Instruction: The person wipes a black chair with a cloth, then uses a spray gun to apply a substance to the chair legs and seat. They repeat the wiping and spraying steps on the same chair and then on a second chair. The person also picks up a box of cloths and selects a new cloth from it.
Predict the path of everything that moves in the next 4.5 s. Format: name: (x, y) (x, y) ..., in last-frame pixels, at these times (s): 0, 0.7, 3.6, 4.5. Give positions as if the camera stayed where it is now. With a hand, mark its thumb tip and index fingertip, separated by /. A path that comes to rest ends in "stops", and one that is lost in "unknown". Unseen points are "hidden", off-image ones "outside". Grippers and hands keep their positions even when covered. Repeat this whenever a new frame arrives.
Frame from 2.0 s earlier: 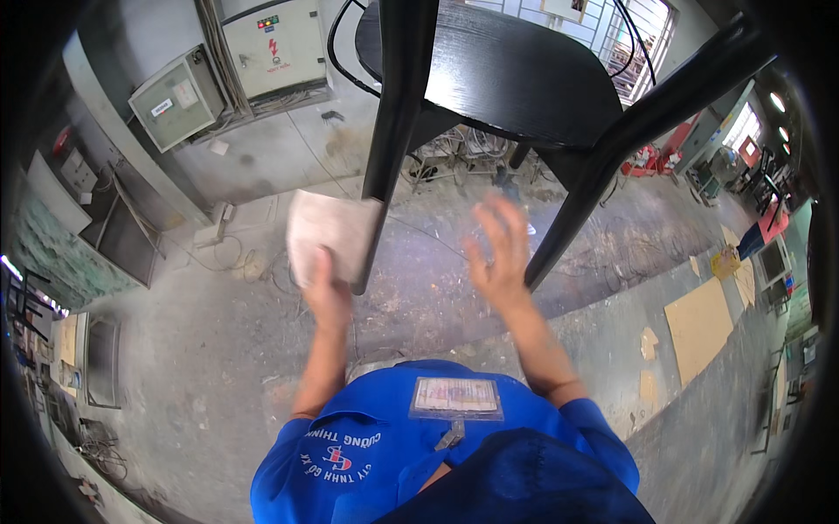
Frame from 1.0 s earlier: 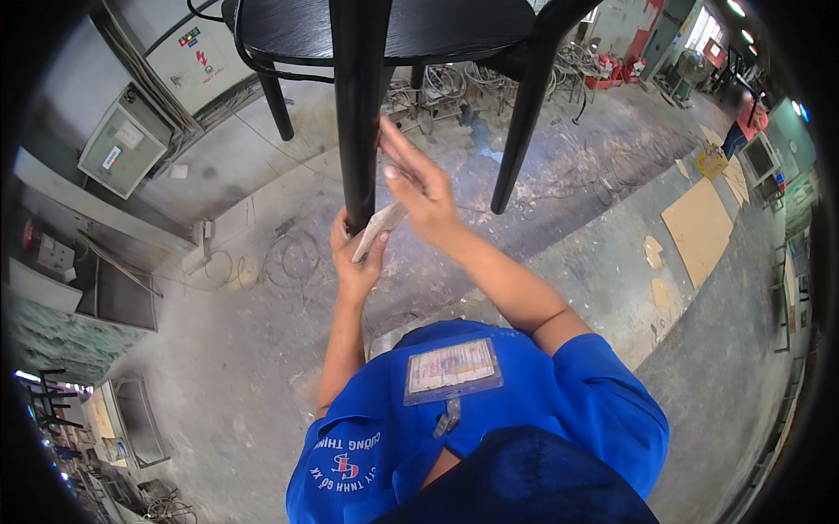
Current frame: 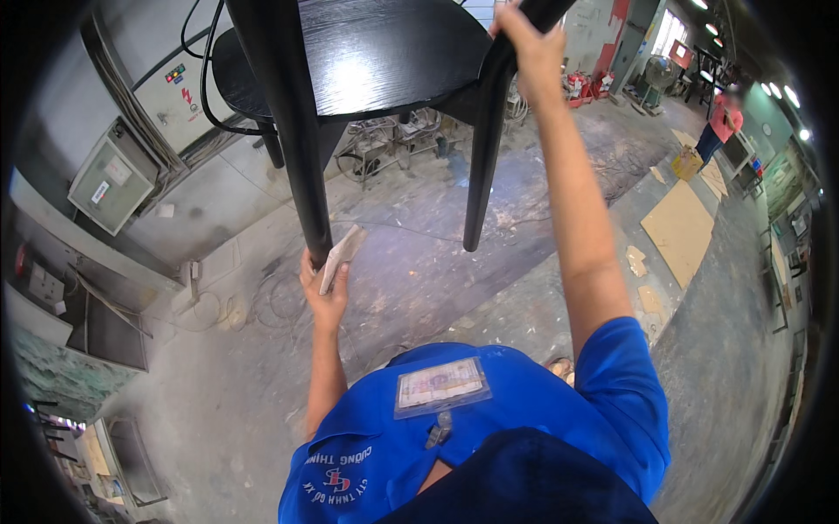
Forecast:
black wooden chair: (361, 63) (350, 96) (347, 24) (325, 51)
pale folded sanding cloth: (341, 257) (337, 282) (322, 320) hidden
left hand: (345, 265)/(337, 256) (328, 288)/(323, 267) (311, 319)/(321, 296) unknown
right hand: (491, 11)/(497, 9) (411, 209)/(440, 159) unknown

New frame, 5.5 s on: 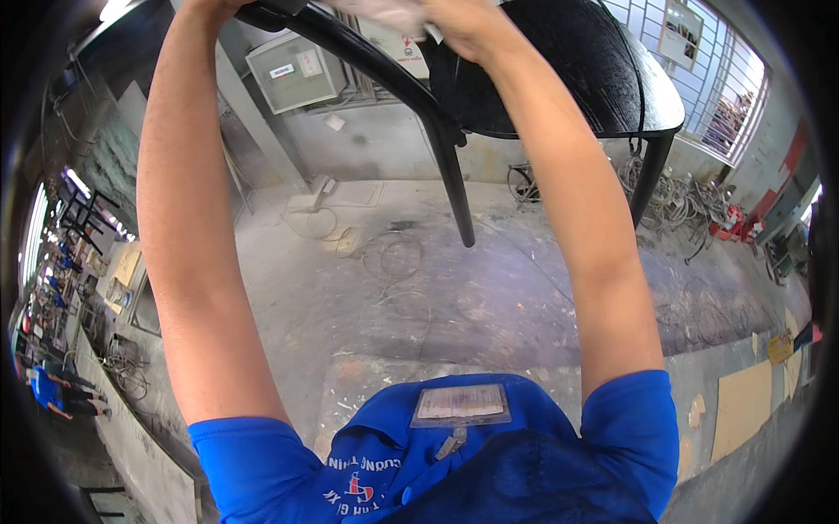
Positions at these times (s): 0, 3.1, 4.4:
black wooden chair: (570, 72) (421, 92) (410, 47)
pale folded sanding cloth: (383, 13) hidden (335, 26)
left hand: outside (204, 33)/(213, 21) (224, 46)/(226, 35)
right hand: outside (238, 45)/(249, 38) outside

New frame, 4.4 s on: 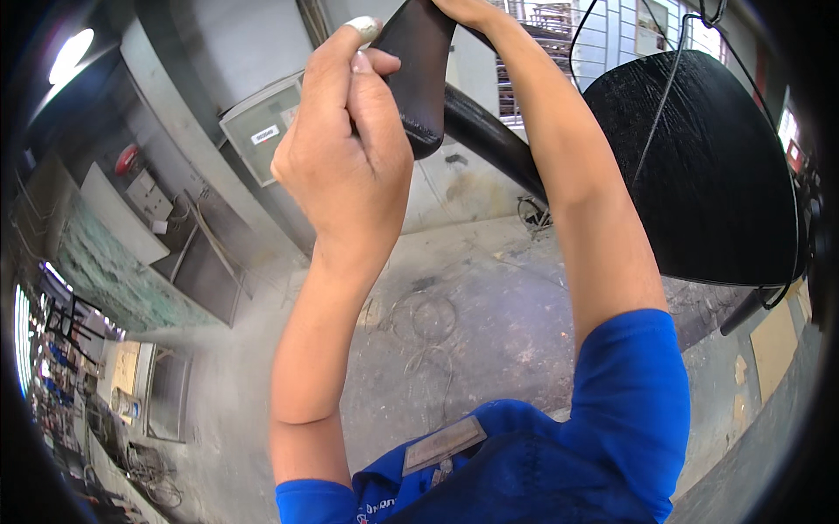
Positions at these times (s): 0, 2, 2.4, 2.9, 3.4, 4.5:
black wooden chair: (695, 170) (706, 211) (671, 182) (611, 196) (533, 181) (635, 265)
pale folded sanding cloth: (417, 65) (384, 61) (338, 58) (807, 295) (657, 278) (639, 398)
left hand: (360, 62)/(367, 28) (185, 127)/(178, 57) (207, 113)/(199, 48) (459, 141)/(339, 129) (571, 461)/(551, 362) (446, 320)/(457, 268)
right hand: outside outside outside/(334, 6) (805, 299)/(807, 264) (654, 291)/(641, 271) (637, 417)/(633, 375)

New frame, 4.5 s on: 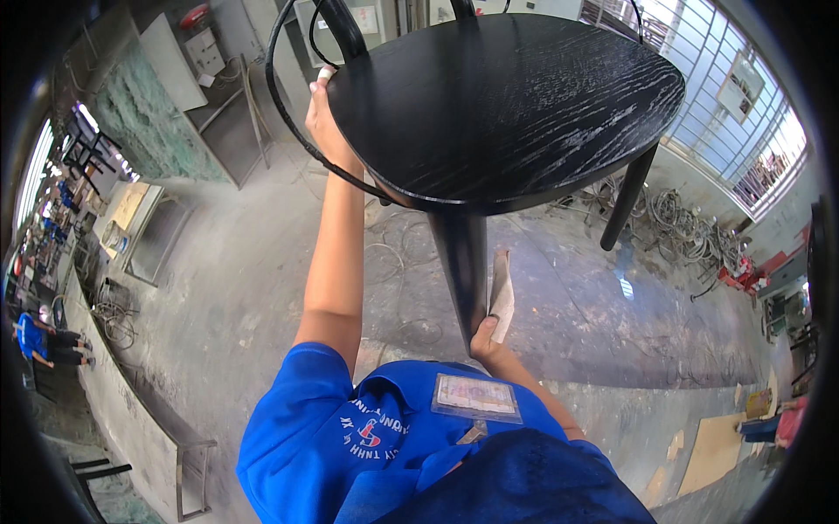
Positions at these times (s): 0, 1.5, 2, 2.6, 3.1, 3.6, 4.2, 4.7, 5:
black wooden chair: (498, 111) (377, 72) (375, 63) (351, 71) (337, 76) (343, 64) (329, 57) (349, 53) (435, 111)
pale folded sanding cloth: (501, 295) (442, 263) (451, 225) (421, 213) (410, 216) (413, 217) (395, 208) stops
air spray gun with orange trigger: hidden hidden hidden hidden (232, 342) (123, 182) (142, 96) (119, 250) (215, 286)
left hand: (314, 87)/(341, 67) (284, 133)/(255, 112) (356, 410)/(358, 402) (334, 402)/(334, 384) (234, 341)/(236, 330) (134, 183)/(135, 174) (167, 92)/(154, 101) (129, 243)/(121, 234) (225, 309)/(223, 273)
right hand: (488, 312)/(505, 269) (443, 278)/(447, 259) (454, 239)/(458, 221) (422, 223)/(425, 207) (411, 228)/(414, 214) (418, 228)/(415, 211) (395, 219)/(393, 204) (395, 214)/(398, 197) (392, 216)/(393, 202)

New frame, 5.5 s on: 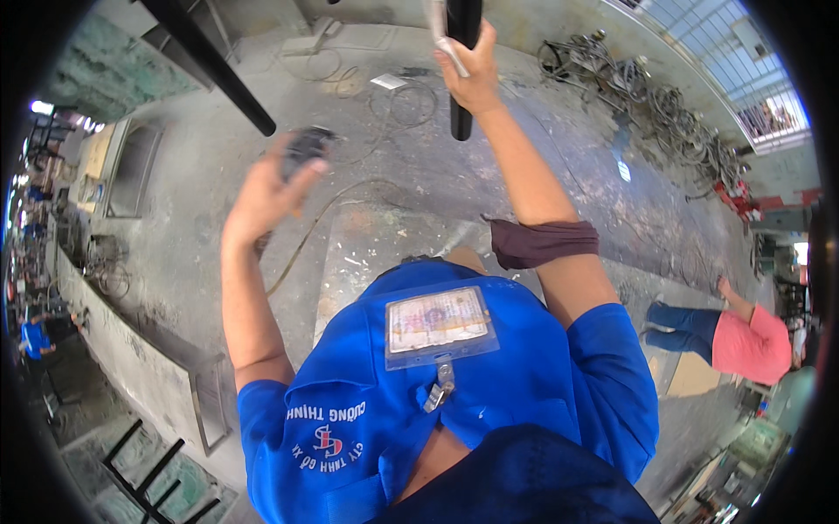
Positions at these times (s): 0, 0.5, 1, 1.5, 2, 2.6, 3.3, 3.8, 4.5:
black wooden chair: (461, 16) outside outside outside outside outside outside outside outside
pale folded sanding cloth: (443, 33) (432, 127) (467, 183) hidden hidden (366, 45) (279, 37) (297, 40) (287, 21)
air spray gun with orange trigger: (304, 152) (357, 231) (419, 289) (494, 264) (496, 267) (124, 222) hidden hidden (63, 166)
left hand: (322, 153)/(305, 131) (377, 240)/(364, 213) (429, 302)/(418, 291) (501, 281)/(478, 272) (503, 284)/(489, 272) (109, 222)/(142, 187) unknown
right hand: (431, 54)/(435, 35) (438, 138)/(432, 121) (481, 184)/(478, 171) (562, 263)/(567, 262) (560, 317)/(567, 320) (422, 24)/(383, 9) (287, 54)/(281, 36) (311, 56)/(306, 40) (301, 28)/(298, 15)

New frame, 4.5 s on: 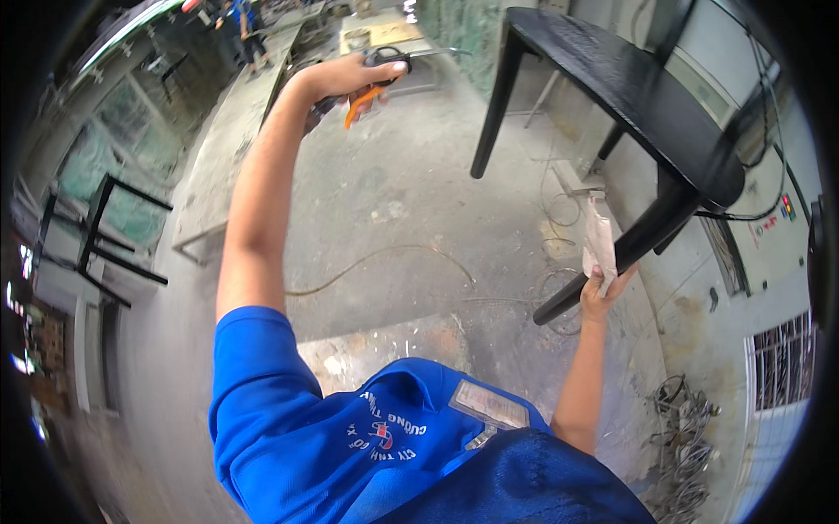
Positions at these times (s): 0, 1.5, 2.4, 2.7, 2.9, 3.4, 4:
black wooden chair: (629, 105) (615, 79) (603, 73) (589, 63) (594, 59) (612, 71) (612, 71)
pale folded sanding cloth: (598, 242) (520, 238) (515, 230) (516, 210) (512, 202) (465, 264) (485, 499)
air spray gun with orange trigger: (376, 68) (383, 287) outside (367, 270) (357, 282) (373, 348) hidden
left hand: (410, 77)/(377, 106) (388, 304)/(360, 310) outside/(443, 21) (378, 276)/(370, 292) (370, 280)/(367, 301) (381, 358)/(375, 359) (387, 364)/(388, 350)
right hand: (596, 265)/(606, 248) (522, 250)/(533, 239) (515, 245)/(526, 233) (516, 224)/(531, 210) (513, 214)/(524, 202) (476, 278)/(486, 266) (485, 512)/(486, 504)

